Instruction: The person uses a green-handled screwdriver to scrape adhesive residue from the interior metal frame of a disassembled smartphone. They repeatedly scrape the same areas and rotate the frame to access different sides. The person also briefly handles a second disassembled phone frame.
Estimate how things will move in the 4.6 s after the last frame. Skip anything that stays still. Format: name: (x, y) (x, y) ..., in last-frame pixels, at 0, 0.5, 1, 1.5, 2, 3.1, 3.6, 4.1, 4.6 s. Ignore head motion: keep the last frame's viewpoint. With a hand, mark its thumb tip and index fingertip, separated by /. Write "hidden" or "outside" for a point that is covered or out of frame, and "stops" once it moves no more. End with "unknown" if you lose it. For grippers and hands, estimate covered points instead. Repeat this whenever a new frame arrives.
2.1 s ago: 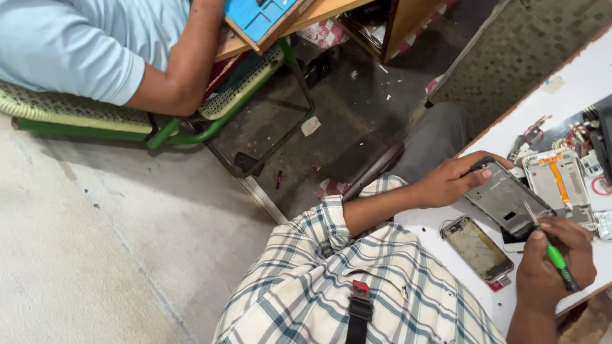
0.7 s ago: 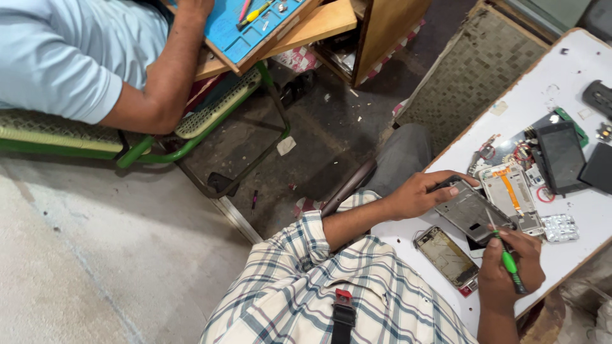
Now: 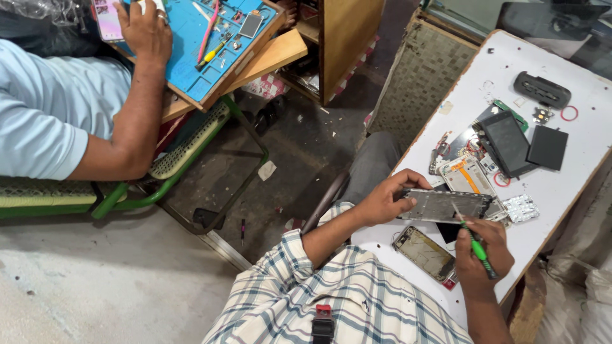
left hand: (418, 204)/(427, 186) (417, 206)/(437, 190) (420, 206)/(437, 193) (420, 207)/(435, 195) (419, 207)/(433, 199) (422, 206)/(433, 198) (422, 206)/(434, 198) (423, 204)/(435, 195) (427, 204)/(437, 193)

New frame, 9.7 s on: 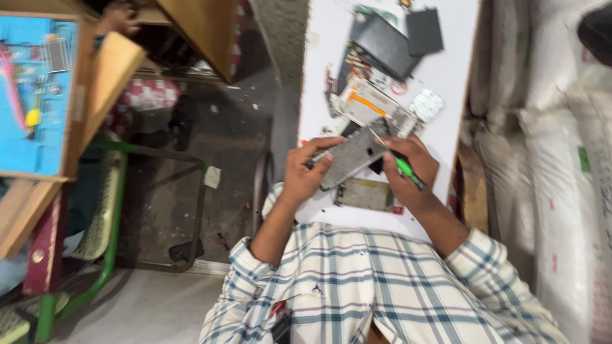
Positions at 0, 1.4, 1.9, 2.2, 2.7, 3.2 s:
grey metal phone frame with black rim: (351, 155) (357, 162) (356, 160) (358, 158) (360, 161) (358, 165)
green-handled screwdriver: (401, 163) (388, 186) (397, 179) (404, 175) (405, 175) (397, 185)
left hand: (332, 155)/(338, 141) (340, 166)/(346, 146) (339, 165)/(344, 145) (341, 159)/(348, 141) (339, 158)/(348, 147) (335, 161)/(347, 149)
right hand: (383, 157)/(385, 148) (371, 174)/(372, 165) (377, 165)/(378, 155) (383, 165)/(383, 157) (389, 163)/(390, 155) (379, 172)/(381, 165)

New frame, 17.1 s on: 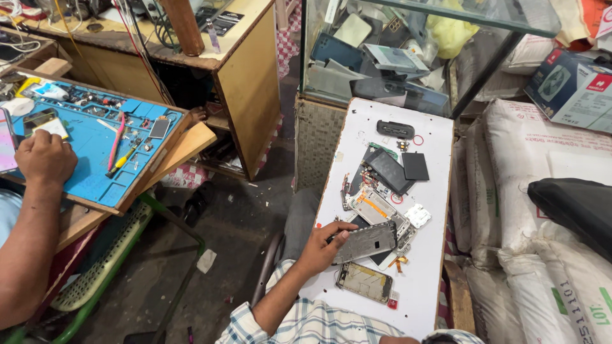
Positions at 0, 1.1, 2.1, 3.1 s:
green-handled screwdriver: hidden outside (399, 267) (406, 259)
left hand: (348, 233)/(355, 228) (338, 224)/(347, 223) (344, 227)/(356, 222) (352, 234)/(361, 226)
right hand: (413, 338)/(399, 340) outside (389, 257)/(392, 250) (392, 252)/(391, 242)

